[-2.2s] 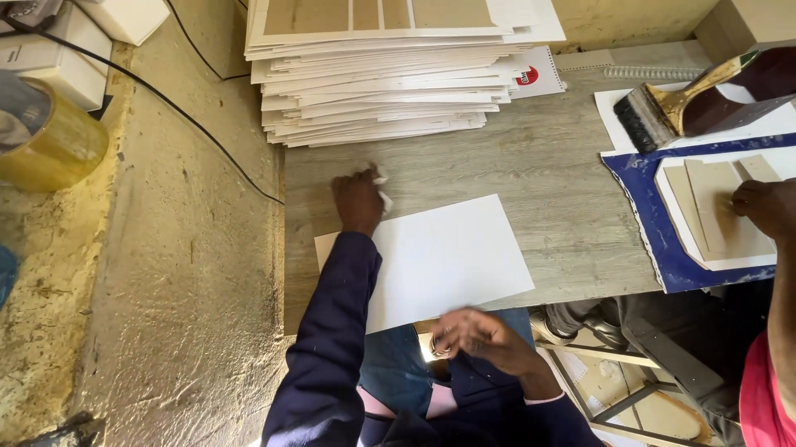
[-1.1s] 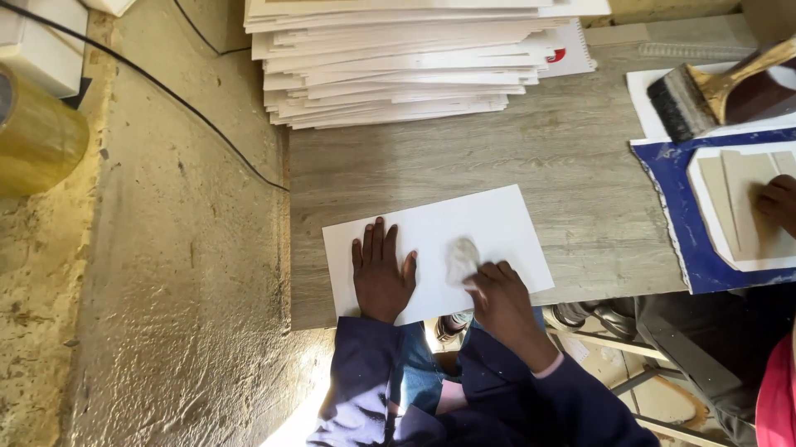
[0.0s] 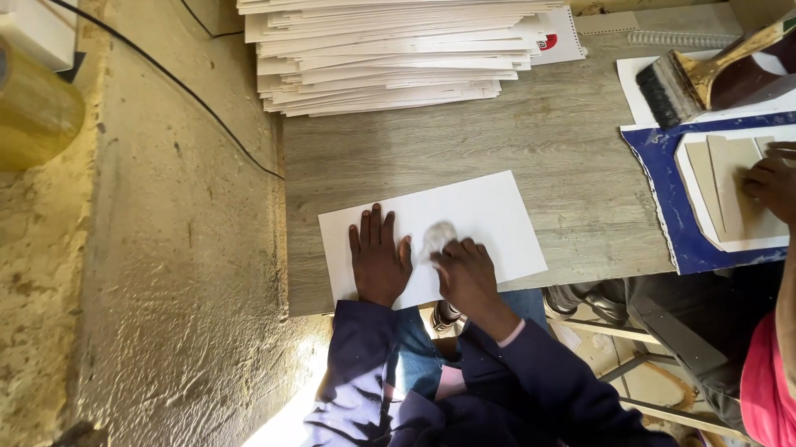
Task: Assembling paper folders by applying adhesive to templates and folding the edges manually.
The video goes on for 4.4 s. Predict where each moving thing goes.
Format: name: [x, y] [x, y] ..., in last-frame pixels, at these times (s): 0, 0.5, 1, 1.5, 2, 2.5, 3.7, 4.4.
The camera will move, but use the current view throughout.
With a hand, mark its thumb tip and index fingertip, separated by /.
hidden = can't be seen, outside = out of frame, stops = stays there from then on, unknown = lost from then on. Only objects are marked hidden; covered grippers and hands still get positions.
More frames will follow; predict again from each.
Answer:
crumpled white cloth: [439, 240] [450, 290] [426, 269] [409, 190] [500, 234] [409, 229] [400, 183] [432, 213]
left hand: [409, 237]/[391, 214] [404, 237]/[391, 214] [383, 241]/[389, 219] stops
right hand: [438, 268]/[433, 263] [452, 311]/[451, 313] [424, 297]/[419, 294] [415, 202]/[412, 189] [495, 242]/[496, 240] [413, 246]/[404, 238] [400, 200]/[399, 193] [437, 230]/[430, 227]

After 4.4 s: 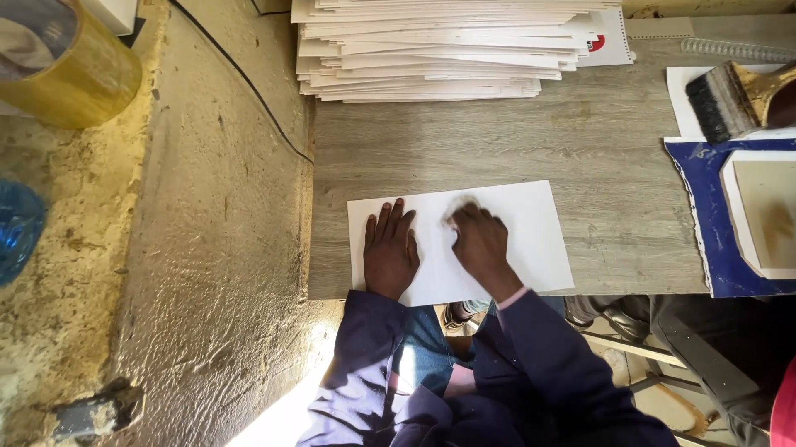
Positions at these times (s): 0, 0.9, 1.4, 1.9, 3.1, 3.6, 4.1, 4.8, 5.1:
crumpled white cloth: [458, 210] [524, 245] [495, 229] [469, 197] [475, 195] [477, 189] [488, 273] [427, 271] [529, 193]
right hand: [461, 228]/[454, 224] [516, 253]/[518, 250] [487, 232]/[493, 225] [470, 200]/[474, 198] [476, 205]/[475, 201] [475, 200]/[481, 197] [490, 292]/[485, 281] [427, 288]/[427, 284] [519, 197]/[527, 196]

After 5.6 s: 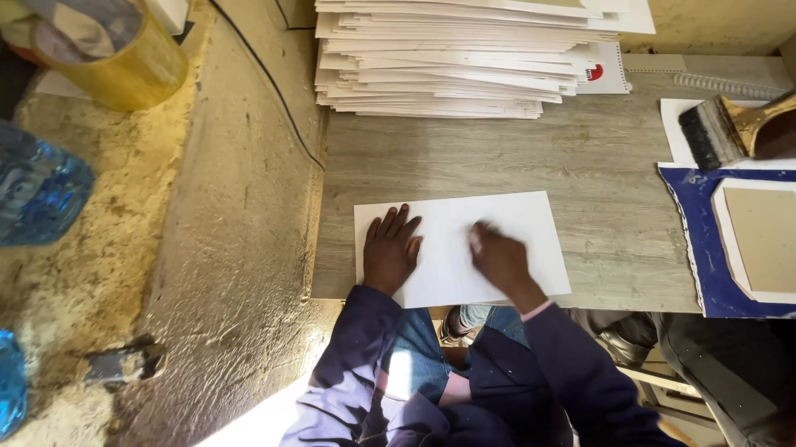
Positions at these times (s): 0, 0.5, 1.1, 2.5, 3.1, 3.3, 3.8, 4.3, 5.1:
white paper-covered folder board: [460, 250] [460, 247] [459, 248] [454, 232] stops
crumpled white cloth: [479, 236] [467, 272] [423, 281] [421, 258] [467, 189] [394, 234] [547, 229] [412, 212] [521, 249]
left hand: [419, 236]/[417, 218] [400, 242]/[391, 220] [394, 244]/[382, 222] [395, 244]/[383, 219] [393, 243]/[383, 220] [385, 248]/[382, 220] stops
right hand: [473, 241]/[476, 238] [463, 280]/[464, 277] [416, 295]/[423, 294] [417, 264]/[420, 263] [462, 195]/[466, 186] [390, 243]/[391, 237] [535, 229]/[544, 232] [416, 218]/[416, 209] [508, 252]/[518, 252]

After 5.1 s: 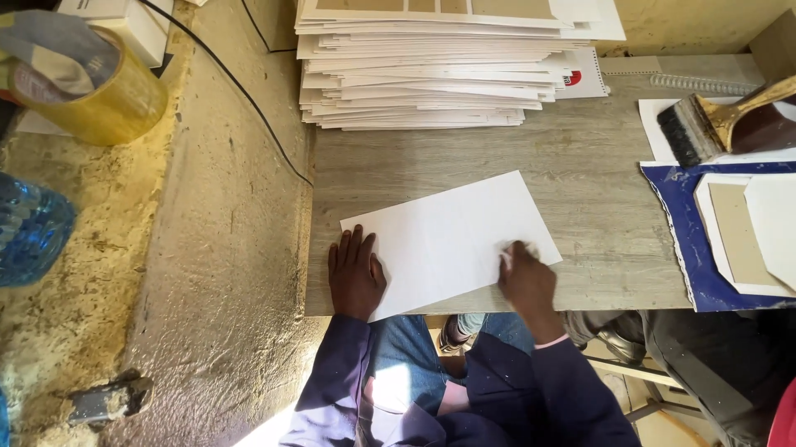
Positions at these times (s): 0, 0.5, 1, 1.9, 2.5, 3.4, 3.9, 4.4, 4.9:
white paper-covered folder board: [448, 245] [455, 249] [459, 257] [462, 115] outside stops
crumpled white cloth: [514, 255] [468, 261] [341, 277] [366, 254] [368, 243] [427, 171] stops
white folder template with cardboard panels: [752, 233] [752, 233] [752, 233] [752, 233] [752, 233] [582, 161] [572, 162] [570, 169] [566, 264]
left hand: [374, 256]/[373, 234] [423, 327]/[405, 273] [348, 278]/[344, 270] [391, 265]/[354, 236] [390, 262]/[354, 231] [445, 239]/[430, 210] [438, 254]/[435, 239] [441, 261]/[440, 252] [449, 346]/[456, 346]
right hand: [501, 257]/[510, 258] [459, 260]/[452, 251] [435, 344]/[418, 286] unknown

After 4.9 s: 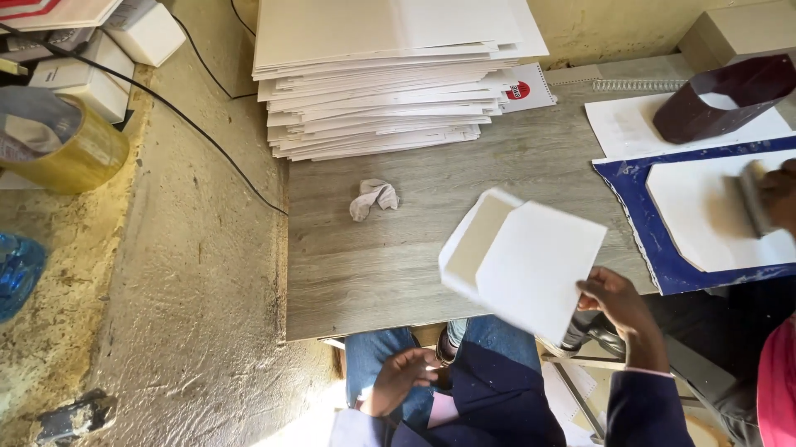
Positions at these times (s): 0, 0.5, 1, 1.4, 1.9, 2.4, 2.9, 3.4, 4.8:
white folder template with cardboard panels: [522, 263] [460, 310] [457, 293] [432, 287] [426, 274] [420, 272] stops
left hand: [428, 357]/[437, 357] [407, 333]/[404, 307] [382, 294]/[378, 282] [343, 283]/[336, 268] [341, 239]/[336, 234] [380, 233]/[376, 222] [412, 245]/[412, 238] [406, 241]/[408, 227] [373, 241]/[364, 227]
right hand: [579, 284]/[577, 289] [517, 275]/[502, 265] [639, 214]/[632, 220] [568, 223]/[520, 232] [498, 223]/[495, 214] [413, 247]/[426, 216] [422, 245]/[426, 230] [424, 247]/[433, 217] [442, 249]/[421, 230]

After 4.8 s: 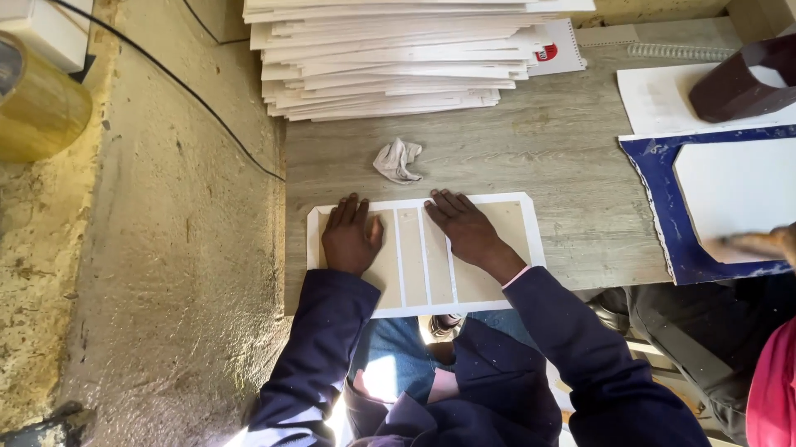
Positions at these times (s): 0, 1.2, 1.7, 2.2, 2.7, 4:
crumpled white cloth: [398, 160] [397, 200] [370, 192] [356, 153] [359, 137] [359, 137]
white folder template with cardboard panels: [424, 255] [426, 258] [424, 259] [423, 257] [423, 326] [427, 239]
left hand: [376, 219]/[367, 203] [368, 219]/[367, 208] [366, 218]/[366, 209] [406, 282]/[396, 294] [354, 322]/[340, 315] [346, 202]/[342, 193]
right hand: [449, 230]/[428, 208] [399, 212]/[401, 205] [370, 203]/[370, 197] [343, 170]/[353, 146] [408, 233]/[416, 219] [458, 195]/[476, 178]

